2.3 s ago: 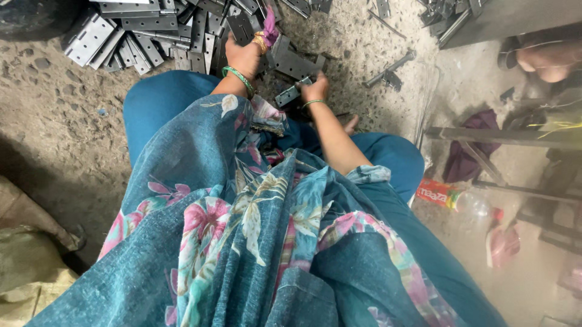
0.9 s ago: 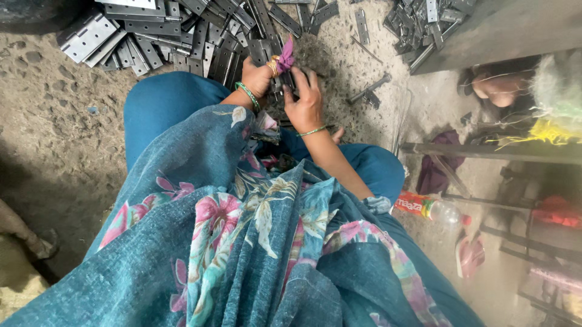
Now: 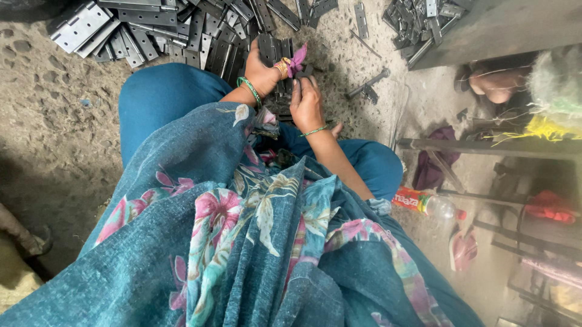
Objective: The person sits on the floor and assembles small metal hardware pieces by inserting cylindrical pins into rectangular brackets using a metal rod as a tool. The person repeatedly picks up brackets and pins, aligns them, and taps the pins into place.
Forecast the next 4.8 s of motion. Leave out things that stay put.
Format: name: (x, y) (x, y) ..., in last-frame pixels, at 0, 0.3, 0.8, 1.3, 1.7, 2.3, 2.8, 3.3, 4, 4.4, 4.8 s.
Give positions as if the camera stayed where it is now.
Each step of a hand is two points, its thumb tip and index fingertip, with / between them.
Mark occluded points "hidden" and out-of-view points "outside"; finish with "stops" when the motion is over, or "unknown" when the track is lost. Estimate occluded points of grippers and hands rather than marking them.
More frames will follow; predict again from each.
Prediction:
stack of steel hinges: (276, 56) (275, 57) (279, 58) (284, 59) (275, 54) (252, 39) (259, 44) (250, 47) (266, 33) (257, 37) (255, 40)
steel hinge: (296, 77) (297, 77) (301, 67) (299, 67) (301, 55) hidden hidden hidden hidden hidden hidden
steel hinge: (284, 14) (284, 14) (284, 14) (284, 14) (284, 14) (284, 14) (284, 14) (284, 14) (309, 17) hidden hidden
steel hinge: hidden hidden hidden hidden outside outside outside hidden hidden (301, 18) (303, 19)
left hand: (297, 60)/(270, 23) (296, 56)/(262, 16) (295, 57)/(272, 13) (301, 58)/(284, 15) (271, 33)/(265, 17) (262, 33)/(251, 17) (261, 40)/(249, 24) (254, 40)/(222, 39) (281, 36)/(254, 19) (268, 37)/(245, 22) (263, 40)/(242, 25)
right hand: (295, 80)/(295, 79) (295, 80)/(297, 81) (309, 73)/(302, 78) (309, 79)/(301, 79) (307, 76)/(309, 71) (309, 24)/(311, 3) (318, 4)/outside (324, 41)/(327, 25) (318, 6)/outside (313, 29)/(313, 1) (312, 30)/(311, 3)

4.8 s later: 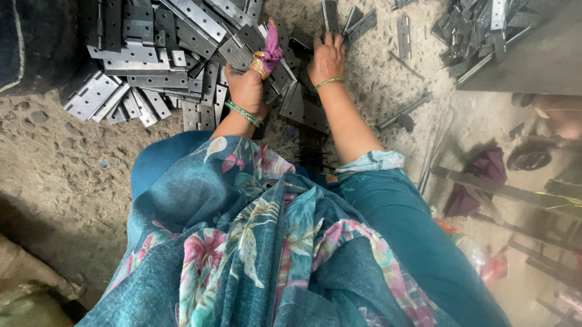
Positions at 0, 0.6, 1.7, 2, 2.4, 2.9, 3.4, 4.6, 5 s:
stack of steel hinges: (257, 60) (284, 60) (291, 68) (302, 95) (276, 75) (269, 74) (273, 73) (274, 75) (270, 84)
steel hinge: (303, 41) (326, 70) (345, 76) (314, 61) hidden hidden hidden hidden hidden
steel hinge: (330, 15) (330, 15) (330, 15) (330, 15) (330, 15) (326, 30) (347, 85) hidden hidden
left hand: (264, 61)/(245, 45) (285, 58)/(255, 44) (287, 59)/(287, 46) (300, 78)/(299, 60) (278, 75)/(268, 55) (272, 70)/(272, 58) (275, 55)/(280, 47) (276, 80)/(256, 64) (275, 85)/(264, 67)
right hand: (313, 50)/(311, 25) (318, 67)/(319, 61) (357, 74)/(355, 56) (310, 73)/(304, 51) (322, 24)/(333, 19) (338, 28)/(336, 20) (351, 92)/(341, 94) (354, 9)/(370, 24) (347, 33)/(369, 37)

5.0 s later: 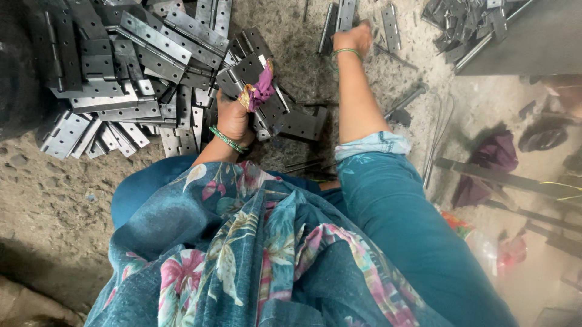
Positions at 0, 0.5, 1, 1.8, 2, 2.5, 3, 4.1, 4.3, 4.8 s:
stack of steel hinges: (253, 91) (250, 83) (247, 84) (239, 82) (241, 83) (242, 87) (256, 91) (282, 101) (281, 104) (283, 107)
steel hinge: (346, 15) (364, 57) (312, 97) (334, 84) (319, 107) (318, 102) (303, 92) (307, 102) stops
left hand: (257, 92)/(245, 74) (250, 76)/(231, 63) (249, 73)/(230, 54) (235, 70)/(214, 52) (241, 72)/(227, 53) (244, 77)/(233, 52) (269, 81)/(252, 55) (300, 100)/(287, 67) (297, 104)/(283, 67) (298, 105)/(283, 62)
right hand: (330, 27)/(354, 27) (362, 53)/(375, 39) (306, 110)/(313, 87) (337, 82)/(325, 83) (324, 97)/(319, 95) (320, 98)/(312, 102) (313, 103)/(315, 90) (319, 98)/(307, 96) (321, 105)/(311, 104) (320, 103)/(313, 104)

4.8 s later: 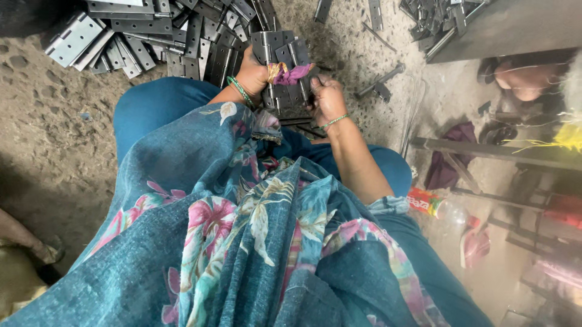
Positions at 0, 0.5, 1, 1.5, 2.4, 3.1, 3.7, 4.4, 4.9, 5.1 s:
stack of steel hinges: (280, 68) (273, 59) (280, 59) (280, 69) (264, 64) (261, 56) (249, 51) (247, 53) (274, 61) (278, 71)
steel hinge: (301, 73) (327, 45) (299, 74) hidden hidden hidden hidden hidden hidden hidden
steel hinge: (323, 10) (323, 10) (323, 10) (323, 10) outside (353, 13) (304, 73) (311, 82) (330, 52) (295, 59)
left hand: (295, 64)/(282, 28) (273, 33)/(266, 15) (288, 65)/(289, 41) (280, 62)/(281, 48) (263, 63)/(257, 48) (263, 55)/(260, 40) (248, 49)/(233, 27) (248, 43)/(246, 31) (267, 52)/(269, 43) (274, 57)/(275, 48)
right hand: (311, 77)/(305, 78) (343, 58)/(343, 62) (292, 81)/(298, 58) (324, 44)/(324, 42) (321, 23)/(323, 16) (344, 44)/(363, 22) (300, 91)/(313, 70) (302, 87)/(318, 77) (336, 73)/(340, 63) (303, 80)/(309, 67)

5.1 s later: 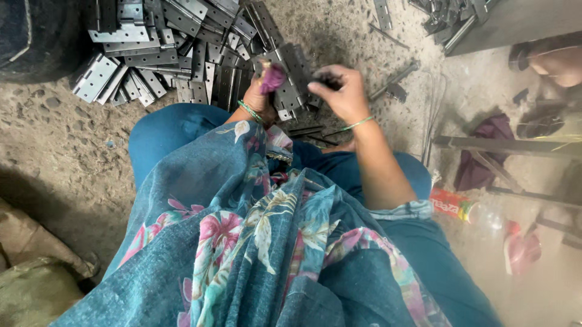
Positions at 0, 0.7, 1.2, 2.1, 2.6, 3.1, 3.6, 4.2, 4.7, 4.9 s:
stack of steel hinges: (286, 82) (314, 83) (297, 90) (294, 91) (297, 88) (297, 88) (294, 88) (296, 88) stops
large steel bolt: (394, 80) (394, 80) (394, 80) (390, 89) (378, 70) (355, 83) (311, 83) (310, 81) (326, 71) (359, 80)
left hand: (280, 69)/(282, 60) (327, 98)/(315, 66) (301, 103)/(296, 74) (298, 105)/(296, 78) (301, 101)/(299, 75) (302, 102)/(300, 75) stops
right hand: (312, 89)/(318, 75) (310, 107)/(330, 69) (304, 100)/(310, 72) (395, 84)/(382, 83) (364, 98)/(354, 100) (340, 113)/(339, 106) (327, 105)/(327, 107) (318, 100)/(313, 111) (333, 101)/(326, 110) (340, 109)/(333, 109)

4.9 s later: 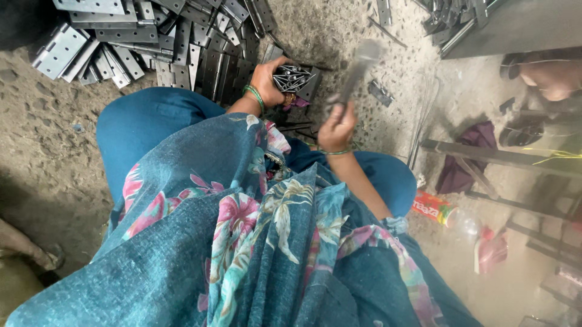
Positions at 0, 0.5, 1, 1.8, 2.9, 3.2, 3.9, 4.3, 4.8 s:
stack of steel hinges: (292, 78) (289, 61) (299, 67) stops
large steel bolt: (355, 77) (351, 72) (378, 62) (293, 75) (320, 49) (308, 72) (370, 43) (319, 58) (321, 54)
left hand: (297, 91)/(296, 61) (304, 76)/(291, 40) (308, 82)/(306, 45) (311, 82)/(304, 43) (311, 80)/(310, 49) stops
right hand: (332, 104)/(325, 103) (349, 91)/(339, 105) (373, 90)/(354, 98) (305, 97)/(311, 99) (334, 86)/(327, 96) (314, 90)/(321, 95) (352, 96)/(345, 99) (331, 90)/(325, 104) (333, 90)/(330, 97)

